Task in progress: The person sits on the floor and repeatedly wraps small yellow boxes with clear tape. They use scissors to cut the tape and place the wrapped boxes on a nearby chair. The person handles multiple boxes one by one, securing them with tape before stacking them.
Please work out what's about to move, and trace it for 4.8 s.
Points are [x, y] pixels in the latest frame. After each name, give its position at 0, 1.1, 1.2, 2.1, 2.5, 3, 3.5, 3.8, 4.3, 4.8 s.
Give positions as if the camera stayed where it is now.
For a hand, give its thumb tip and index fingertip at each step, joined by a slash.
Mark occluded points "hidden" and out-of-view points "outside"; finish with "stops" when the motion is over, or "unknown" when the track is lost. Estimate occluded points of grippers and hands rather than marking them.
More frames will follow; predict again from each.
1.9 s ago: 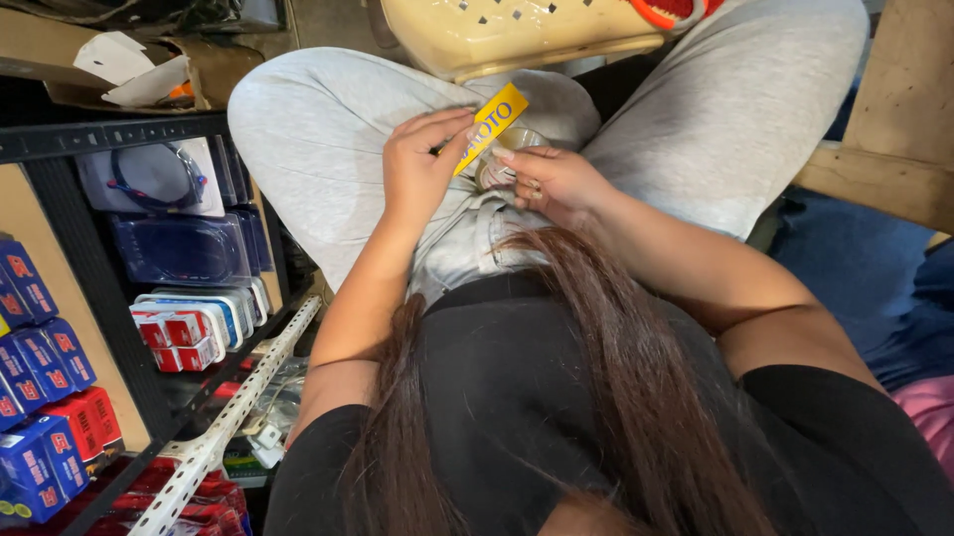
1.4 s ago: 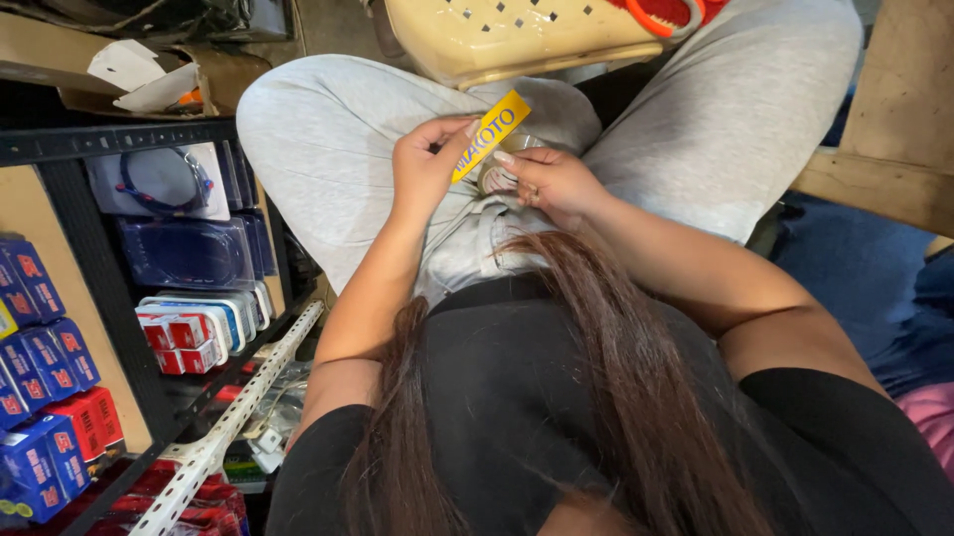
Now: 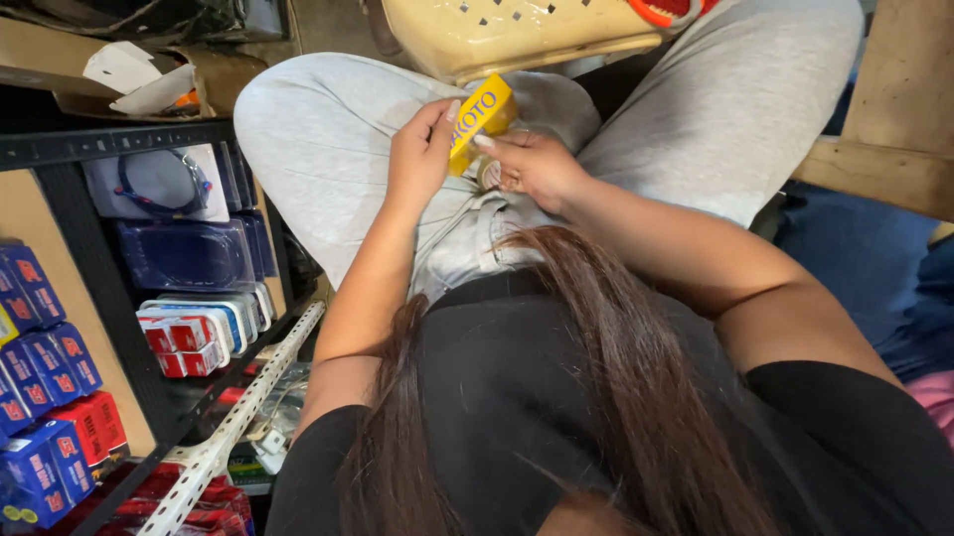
yellow Makoto brake shoe box: [480, 119] [480, 118] [483, 117] [480, 106] [487, 119] [479, 119] [438, 173] [448, 180] [439, 116] [443, 122]
left hand: [451, 117]/[458, 106] [445, 112]/[453, 105] [456, 115]/[457, 92] [479, 143]/[443, 79] [494, 151]/[469, 122] [450, 140]/[442, 118] [440, 194]/[374, 133] [443, 188]/[388, 134] [447, 163]/[355, 114] [443, 185]/[423, 136]
right hand: [490, 146]/[483, 151] [476, 144]/[494, 170] [479, 158]/[493, 170] [484, 173]/[487, 164] [489, 172]/[487, 160] [499, 161]/[491, 132] [490, 207]/[476, 121] [493, 183]/[477, 148] [500, 152]/[471, 110] [497, 169]/[482, 121]

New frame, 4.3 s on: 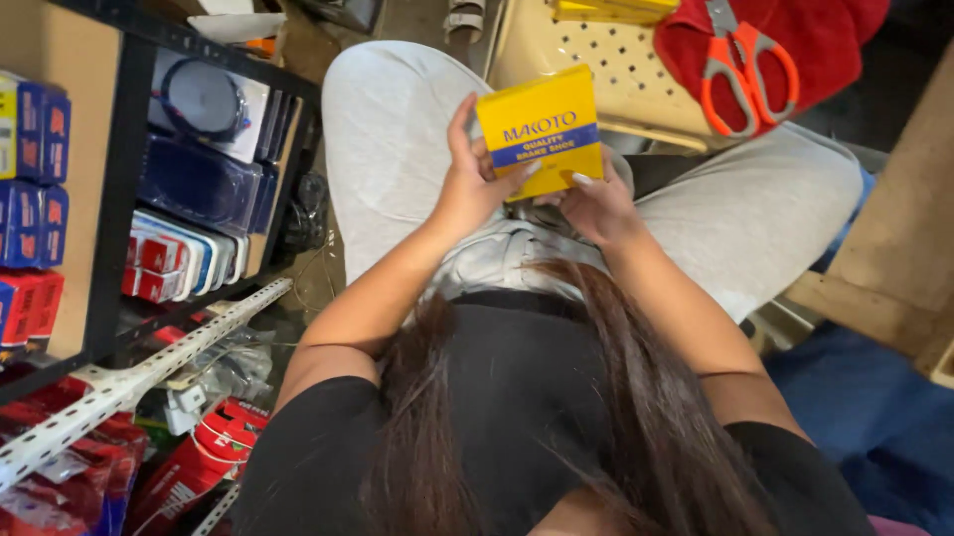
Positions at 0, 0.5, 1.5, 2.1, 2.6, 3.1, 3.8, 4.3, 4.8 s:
roll of clear tape: hidden hidden [546, 206] [552, 207] [555, 215] [553, 214] [563, 187] stops
left hand: [528, 175]/[473, 103] [511, 193]/[511, 147] unknown
right hand: [579, 182]/[567, 141] [565, 197]/[575, 152] [570, 181]/[555, 159] [581, 180]/[564, 163] [587, 184]/[571, 167] [580, 188]/[563, 173] [610, 139]/[616, 132] [601, 117]/[598, 116] [608, 123]/[606, 128]

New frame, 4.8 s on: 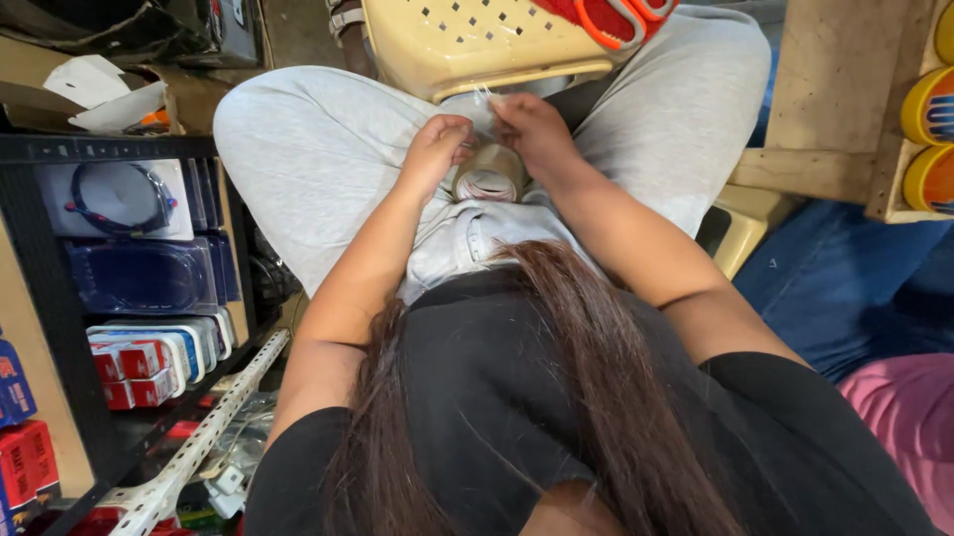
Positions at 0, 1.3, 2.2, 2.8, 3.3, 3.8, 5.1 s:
yellow Makoto brake shoe box: hidden hidden hidden hidden outside [532, 3] [535, 164]
left hand: [462, 132]/[469, 125] [475, 126]/[479, 123] [518, 196]/[519, 192] [342, 133]/[312, 93] [363, 162]/[348, 127] [400, 190]/[387, 161] [489, 189]/[464, 151]
right hand: [502, 103]/[503, 108] [494, 152]/[492, 142] [498, 125]/[498, 105] unknown

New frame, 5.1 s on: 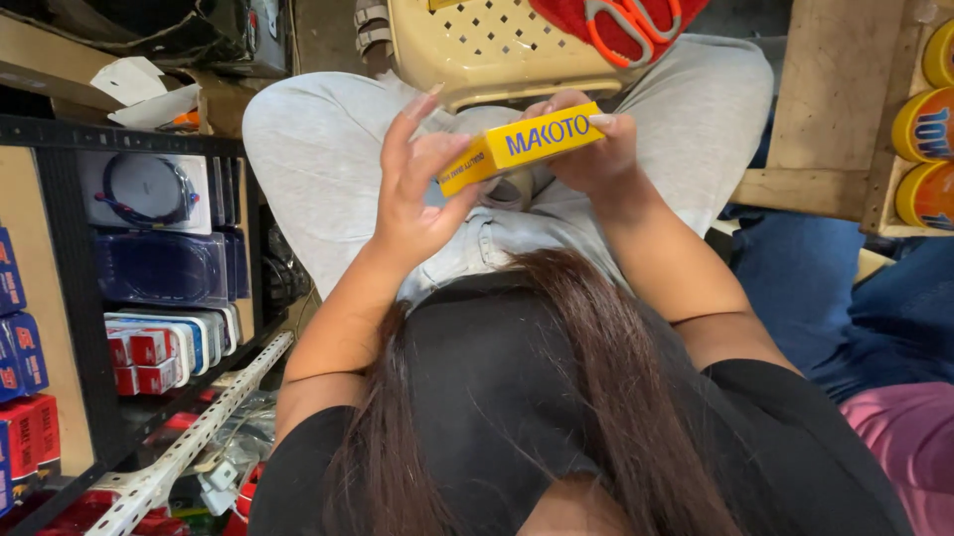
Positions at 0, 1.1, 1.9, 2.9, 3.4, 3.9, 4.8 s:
yellow Makoto brake shoe box: [525, 146] [486, 149] [497, 137] [508, 128] stops
left hand: [485, 180]/[461, 136] [463, 174]/[437, 106] [516, 204]/[530, 168] [506, 133]/[496, 141] [506, 141]/[510, 136] [507, 149]/[512, 139] [497, 154]/[494, 68]
right hand: [595, 120]/[552, 111] [498, 163]/[488, 139] [539, 117]/[530, 108] [557, 96]/[566, 92] [561, 94]/[568, 95] [565, 85]/[570, 87] [554, 91]/[563, 87]

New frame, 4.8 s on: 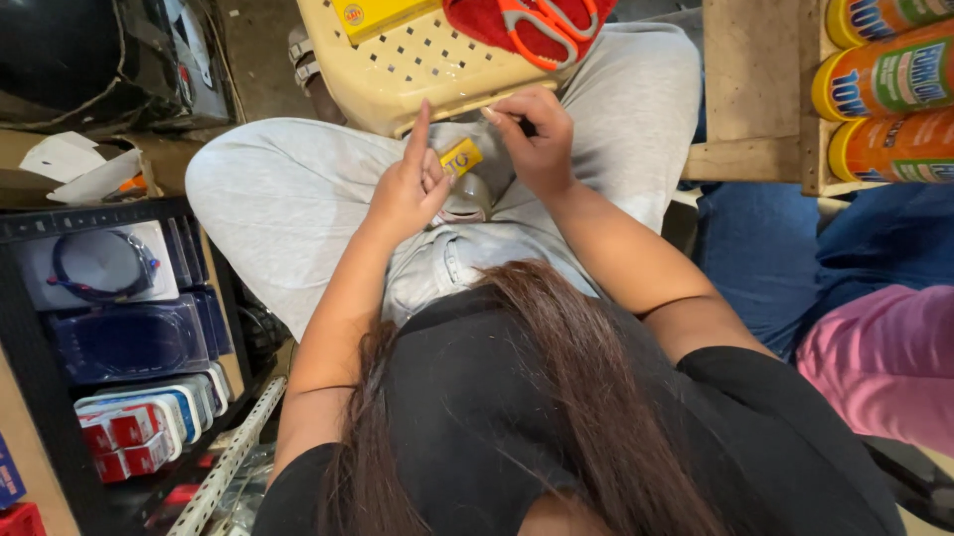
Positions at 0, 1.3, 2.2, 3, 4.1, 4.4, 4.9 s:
yellow Makoto brake shoe box: [458, 159] [448, 163] [441, 159] stops
orange-handled scissors: [540, 15] [534, 33] [518, 180] [535, 178] outside stops
left hand: [447, 185]/[426, 105] [440, 182]/[445, 129] [435, 196]/[438, 131] [437, 192]/[431, 131] [435, 185]/[407, 122] stops
right hand: [489, 118]/[496, 114] [542, 37]/[569, 23] [562, 218]/[560, 172] [585, 215]/[569, 164] [435, 144]/[428, 117] [432, 145]/[431, 136] [443, 140]/[439, 131]

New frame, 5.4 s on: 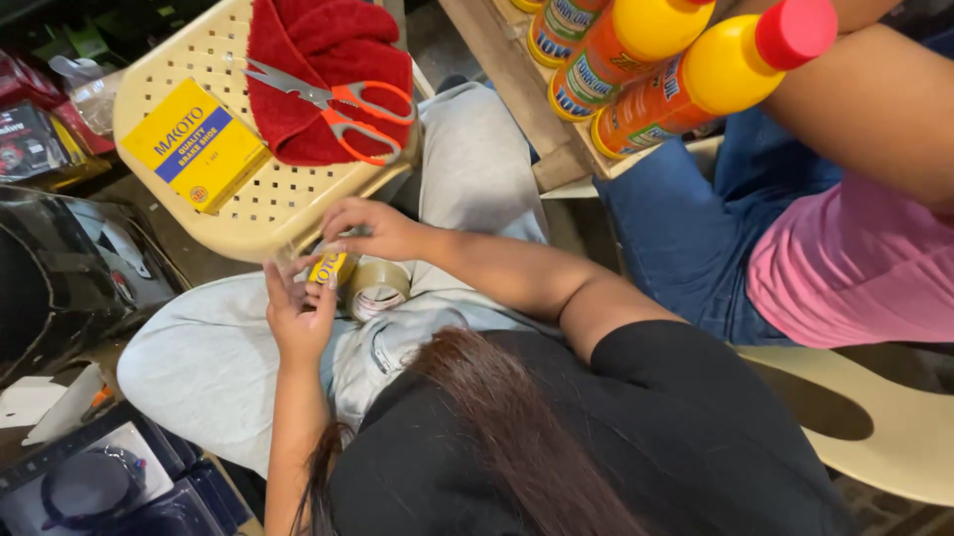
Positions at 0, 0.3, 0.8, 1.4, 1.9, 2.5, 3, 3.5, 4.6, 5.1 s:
left hand: [329, 282]/[260, 261] [321, 290]/[246, 283] [351, 288]/[283, 273] [333, 288]/[302, 279] [345, 285]/[306, 278] [343, 284]/[280, 279] [347, 280]/[271, 274] [342, 285]/[288, 272] [349, 287]/[298, 273] [353, 289]/[301, 274]
right hand: [336, 251]/[325, 241] [334, 275]/[309, 231] [338, 256]/[317, 213] [336, 252]/[321, 219] [337, 247]/[323, 218] [344, 241]/[333, 221] [345, 252]/[327, 232] [346, 270]/[323, 251] [337, 279]/[328, 273] [340, 278]/[332, 271]

